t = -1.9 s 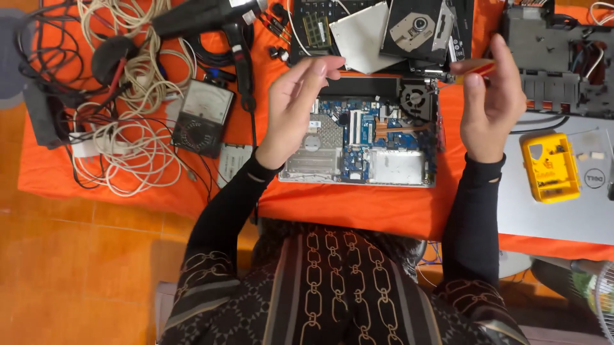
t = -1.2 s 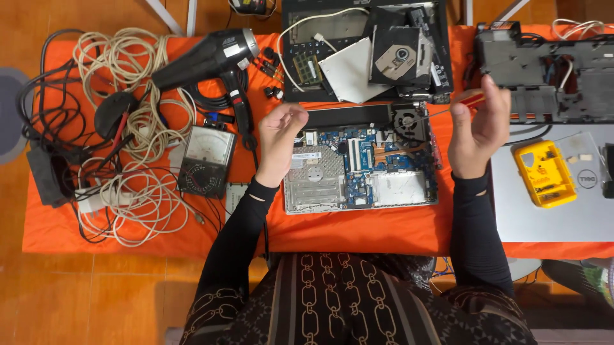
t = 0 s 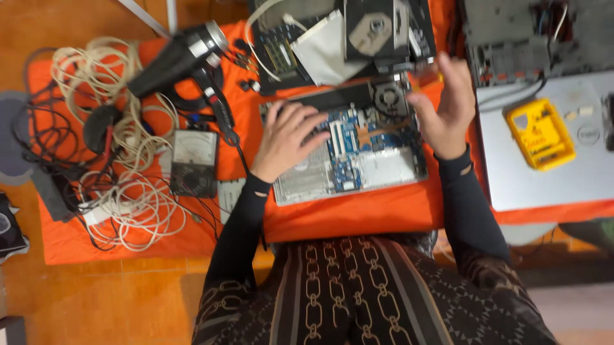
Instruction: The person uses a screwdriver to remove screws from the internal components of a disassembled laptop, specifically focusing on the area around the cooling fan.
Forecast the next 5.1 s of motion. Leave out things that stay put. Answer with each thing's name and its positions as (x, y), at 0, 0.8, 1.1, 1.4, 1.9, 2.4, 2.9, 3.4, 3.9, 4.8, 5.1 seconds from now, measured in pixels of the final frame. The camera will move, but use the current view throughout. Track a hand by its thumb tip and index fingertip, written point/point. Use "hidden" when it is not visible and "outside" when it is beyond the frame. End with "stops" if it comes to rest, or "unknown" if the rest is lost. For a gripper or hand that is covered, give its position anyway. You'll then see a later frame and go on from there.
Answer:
red and yellow screwdriver: (424, 78) (425, 83) (429, 76) (418, 77) (422, 72) (419, 74) (417, 70) (422, 76) (422, 75) (430, 73) (472, 70)
left hand: (327, 138)/(323, 117) (329, 147)/(325, 124) stops
right hand: (406, 94)/(441, 54) (419, 89)/(447, 56) (414, 82)/(446, 51) (409, 82)/(440, 43) (414, 81)/(440, 47) (408, 83)/(436, 45) (410, 80)/(437, 43) (417, 78)/(441, 51) (419, 78)/(442, 51) (425, 76)/(451, 49) (467, 73)/(514, 46)

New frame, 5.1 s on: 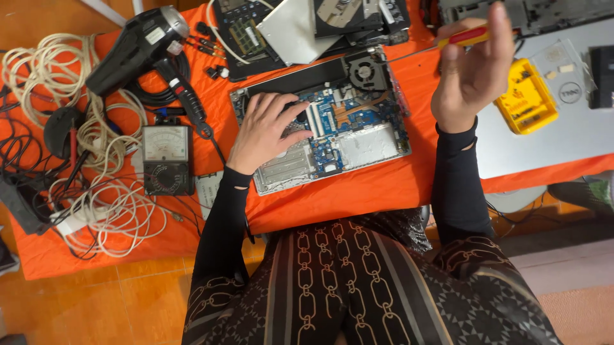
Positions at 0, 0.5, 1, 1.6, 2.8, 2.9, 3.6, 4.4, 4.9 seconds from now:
red and yellow screwdriver: (456, 39) outside outside outside outside outside outside outside (354, 8)
left hand: (310, 136)/(304, 104) (320, 128)/(315, 99) (319, 126)/(314, 95) (320, 125)/(316, 92) (306, 142)/(300, 104) (305, 143)/(299, 105) (302, 145)/(298, 105) stops
right hand: (451, 42)/(500, 8) outside outside outside outside outside outside (357, 4)/outside (349, 19)/(344, 8)

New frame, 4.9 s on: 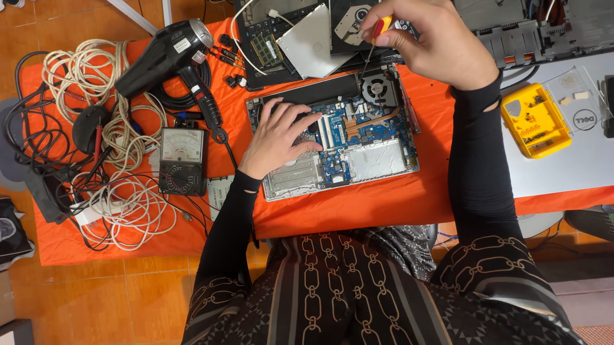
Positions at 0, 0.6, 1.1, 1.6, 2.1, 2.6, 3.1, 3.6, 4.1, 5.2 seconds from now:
red and yellow screwdriver: (379, 29) (377, 34) (377, 28) (379, 27) (384, 28) (387, 41) (380, 37) (380, 32) (383, 24) (386, 24)
right hand: (374, 38)/(370, 29) (371, 42)/(367, 35) (372, 37)/(374, 32) (372, 35)/(374, 32) (380, 32)/(378, 35) (394, 41)/(376, 45) (376, 51)/(368, 36) (381, 37)/(360, 17) (381, 30)/outside (399, 25)/(394, 23)

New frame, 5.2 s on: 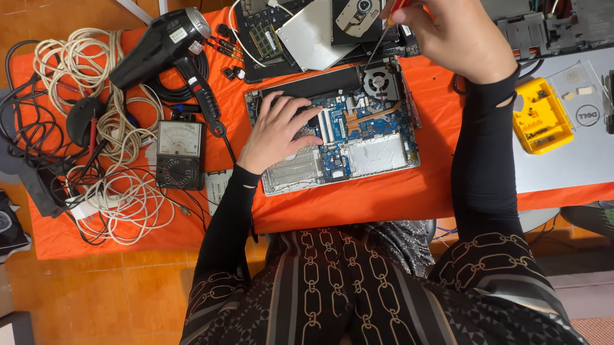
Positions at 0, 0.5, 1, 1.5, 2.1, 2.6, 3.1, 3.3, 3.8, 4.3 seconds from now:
red and yellow screwdriver: (393, 11) (390, 13) (391, 13) (390, 16) (393, 13) (394, 13) (370, 12) (372, 17) (379, 3) (376, 1)
left hand: (321, 146)/(320, 109) (320, 146)/(319, 109) (320, 146)/(319, 108) (319, 146)/(318, 109) (320, 146)/(318, 108) (319, 145)/(317, 107) (318, 142)/(316, 105) (320, 140)/(318, 103) (320, 136)/(317, 100) (317, 132)/(315, 98)
right hand: (407, 13)/(402, 11) (404, 11)/(399, 9) (407, 13)/(389, 13) (401, 12)/(392, 14) (401, 8)/(405, 2) (414, 6)/(405, 9) (358, 28)/(355, 13) (359, 26)/(354, 14) (366, 22)/outside (362, 20)/outside

